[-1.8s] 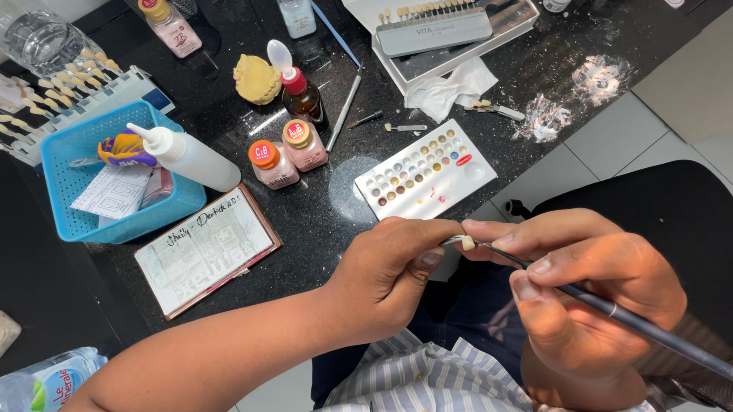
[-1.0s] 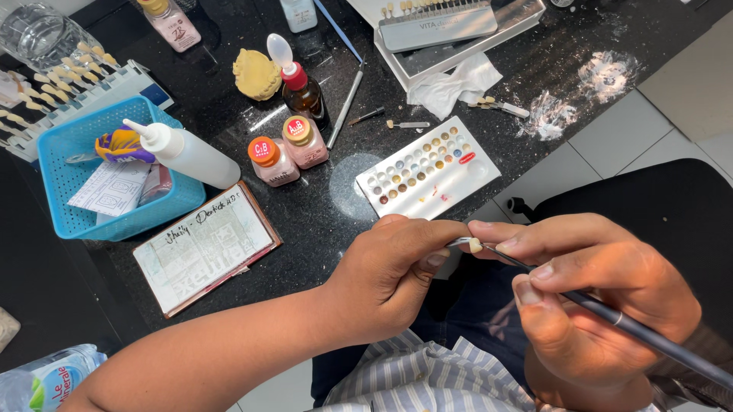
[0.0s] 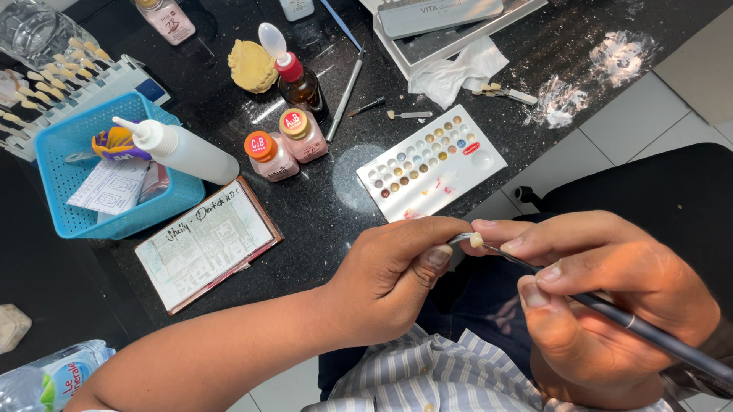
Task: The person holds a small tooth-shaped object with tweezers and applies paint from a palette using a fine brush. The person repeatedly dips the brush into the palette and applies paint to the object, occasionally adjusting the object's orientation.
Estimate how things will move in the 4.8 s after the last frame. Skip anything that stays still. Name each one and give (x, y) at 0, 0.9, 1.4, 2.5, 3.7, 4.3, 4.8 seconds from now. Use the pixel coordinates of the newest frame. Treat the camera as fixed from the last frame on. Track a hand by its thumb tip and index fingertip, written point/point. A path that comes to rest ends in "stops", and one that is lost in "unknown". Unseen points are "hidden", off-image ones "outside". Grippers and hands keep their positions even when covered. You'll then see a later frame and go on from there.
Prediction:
small tooth-shaped dental crown: (476, 239) (269, 59) (302, 71) (311, 88) (310, 95) stops
metal tweezers: (459, 238) (265, 69) (297, 78) (304, 94) (302, 101) stops
fine brush with blue-gray handle: (619, 315) (341, 50) (332, 45) (350, 68) (354, 76) (349, 75) (347, 76)
left hand: (447, 246)/(480, 227) (267, 78)/(274, 60) (297, 83)/(308, 72) (301, 101)/(318, 91) (299, 108)/(316, 98) stops
right hand: (528, 274)/(555, 257) (314, 48)/(324, 41) (310, 48)/(316, 41) (324, 72)/(329, 60) (327, 81)/(333, 70) (320, 80)/(327, 70) (317, 83)/(323, 71)

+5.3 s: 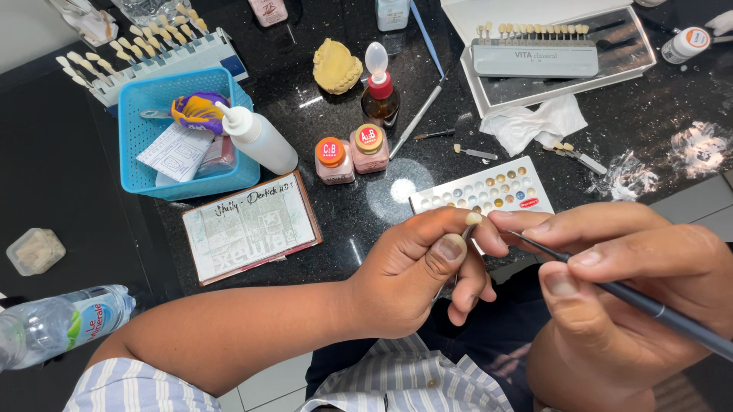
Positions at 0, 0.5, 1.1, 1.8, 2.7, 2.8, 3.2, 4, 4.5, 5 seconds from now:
small tooth-shaped dental crown: (473, 219) (482, 228) (495, 205) (481, 193) (478, 203) (477, 204) (478, 204) (480, 222) (484, 236) (499, 285)
metal tweezers: (465, 233) (468, 235) (482, 211) (471, 199) (466, 208) (464, 208) (465, 209) (465, 226) (467, 241) (480, 283)
fine brush with blue-gray handle: (633, 298) (626, 310) outside (654, 228) (641, 214) (638, 213) (650, 210) (643, 216) (688, 235) (693, 387)
left hand: (452, 237)/(490, 260) (460, 242)/(497, 247) (484, 221)/(513, 213) (468, 211)/(492, 200) (464, 217)/(488, 206) (461, 219)/(486, 206) (461, 222)/(486, 205) (461, 240)/(489, 226) (465, 251)/(495, 244) (470, 294)/(504, 275)
right hand: (555, 259)/(597, 242) (539, 274)/(574, 247) (690, 169)/(725, 171) (573, 187)/(591, 192) (568, 186)/(574, 188) (566, 185)/(574, 188) (570, 184)/(584, 189) (562, 190)/(576, 190) (606, 206)/(620, 206) (592, 330)/(612, 322)

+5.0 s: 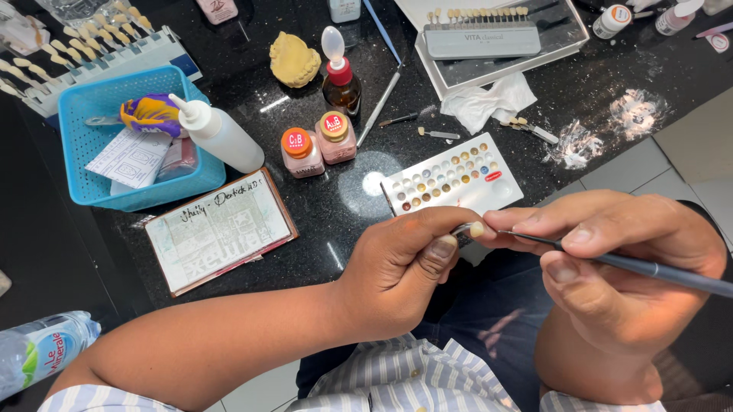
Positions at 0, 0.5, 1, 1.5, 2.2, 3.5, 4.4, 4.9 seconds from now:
small tooth-shaped dental crown: (476, 229) (482, 230) (484, 226) (487, 226) (491, 229) (494, 224) stops
metal tweezers: (460, 230) (465, 230) (467, 226) (469, 225) (473, 227) stops
fine brush with blue-gray handle: (628, 263) (620, 282) (621, 280) (623, 280) (626, 283) (635, 272) (635, 276) (642, 273)
left hand: (453, 240)/(479, 221) (456, 243)/(481, 220) (458, 240)/(484, 218) (464, 236)/(484, 219) (463, 240)/(487, 217) (466, 238)/(492, 222) stops
right hand: (552, 240)/(566, 228) (544, 265)/(557, 249) (543, 256)/(565, 242) (541, 257)/(562, 241) (544, 262)/(562, 242) (554, 253)/(572, 236) (555, 262)/(573, 240) (557, 249)/(576, 228)

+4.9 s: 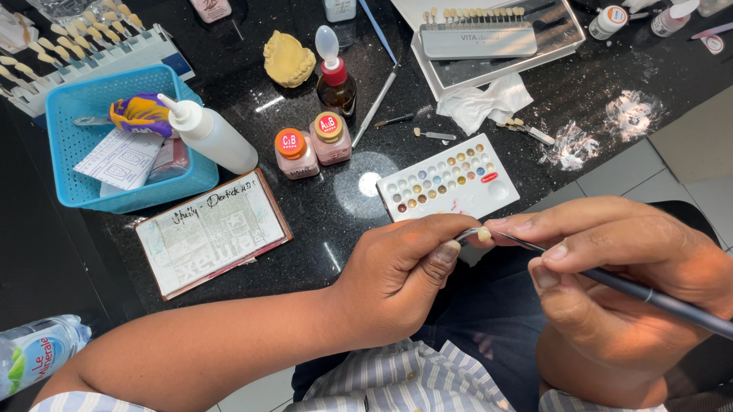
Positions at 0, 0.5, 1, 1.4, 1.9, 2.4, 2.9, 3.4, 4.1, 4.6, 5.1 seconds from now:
small tooth-shaped dental crown: (483, 233) (486, 234) (487, 235) (487, 234) (487, 234) (489, 234) (494, 236) outside outside outside outside
metal tweezers: (465, 233) (468, 233) (468, 234) (468, 233) (469, 233) (471, 233) (477, 243) outside outside outside outside
fine brush with blue-gray handle: (622, 285) (619, 283) (619, 289) (619, 295) (621, 289) (624, 285) (647, 298) outside outside outside outside
left hand: (457, 246)/(481, 230) (459, 246)/(483, 227) (459, 248)/(482, 225) (458, 246)/(481, 224) (460, 245)/(483, 226) (460, 246)/(482, 227) (465, 254)/(501, 240) outside outside outside outside
right hand: (540, 259)/(558, 239) (546, 265)/(564, 242) (544, 269)/(563, 248) (529, 281)/(547, 253) (531, 278)/(549, 253) (549, 266)/(566, 242) (581, 274)/(594, 253) outside outside outside outside

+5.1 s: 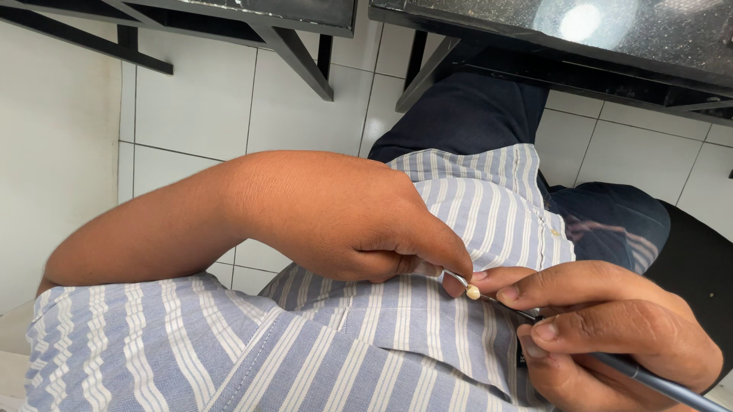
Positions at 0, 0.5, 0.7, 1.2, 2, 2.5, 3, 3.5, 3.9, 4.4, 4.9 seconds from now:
small tooth-shaped dental crown: (473, 292) (475, 294) (476, 292) (479, 292) (483, 292) (504, 277) (636, 196) (627, 207) (615, 209) (619, 208) (581, 172)
metal tweezers: (457, 278) (457, 278) (459, 276) (462, 277) (466, 277) (483, 262) (599, 195) (593, 202) (587, 201) (590, 200) (555, 177)
fine brush with blue-gray handle: (613, 362) (607, 372) (610, 373) (608, 378) (622, 375) outside (689, 329) (669, 286) (647, 271) (644, 271) (649, 275)
left hand: (403, 267)/(471, 287) (406, 267)/(469, 287) (407, 265)/(470, 288) (415, 268)/(474, 286) (423, 270)/(478, 287) (433, 252)/(500, 265) (584, 214)/(578, 234) (574, 220)/(575, 228) (566, 216)/(572, 215) (568, 215)/(580, 216) (546, 191)/(539, 217)
right hand: (563, 333)/(540, 326) (561, 342)/(539, 337) (577, 362)/(563, 369) (556, 335)/(538, 320) (562, 338)/(541, 325) (585, 321)/(597, 311) (617, 244)/(620, 254) (598, 248)/(626, 264) (594, 239)/(618, 256) (591, 244)/(620, 264) (590, 241)/(608, 254)

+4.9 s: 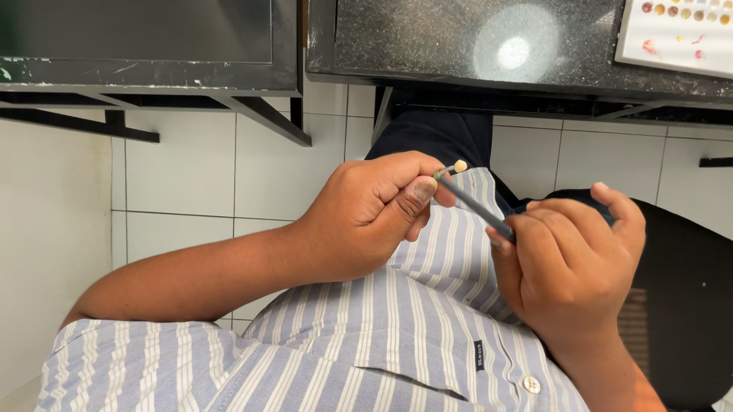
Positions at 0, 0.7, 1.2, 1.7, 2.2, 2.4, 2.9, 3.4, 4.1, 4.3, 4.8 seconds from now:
small tooth-shaped dental crown: (460, 166) (454, 170) (452, 170) (437, 176) (397, 132) (479, 133) (588, 78) (622, 92) (531, 146) (500, 161) (532, 149)
metal tweezers: (446, 172) (437, 177) (435, 176) (420, 184) (386, 146) (464, 147) (566, 89) (598, 103) (515, 151) (487, 164) (522, 154)
fine brush with blue-gray handle: (490, 219) (485, 228) (483, 218) (479, 253) (619, 152) (608, 29) (579, 30) stops
single tooth shade tab with gray handle: hidden hidden hidden hidden outside outside outside outside (639, 69) (615, 98) (559, 165)
left hand: (436, 181)/(447, 202) (429, 186)/(442, 206) (424, 187)/(438, 207) (416, 192)/(429, 208) (385, 157)/(411, 177) (461, 162)/(484, 176) (566, 99)/(584, 112) (598, 116)/(613, 121) (508, 159)/(520, 175) (486, 167)/(494, 181) (545, 147)/(554, 153)
right hand: (497, 217)/(512, 225) (489, 229)/(505, 236) (493, 231)/(510, 233) (477, 237)/(498, 242) (592, 158)/(612, 201) (600, 49)/(634, 100) outside outside outside (671, 164)/(664, 169) (560, 139)/(552, 134)

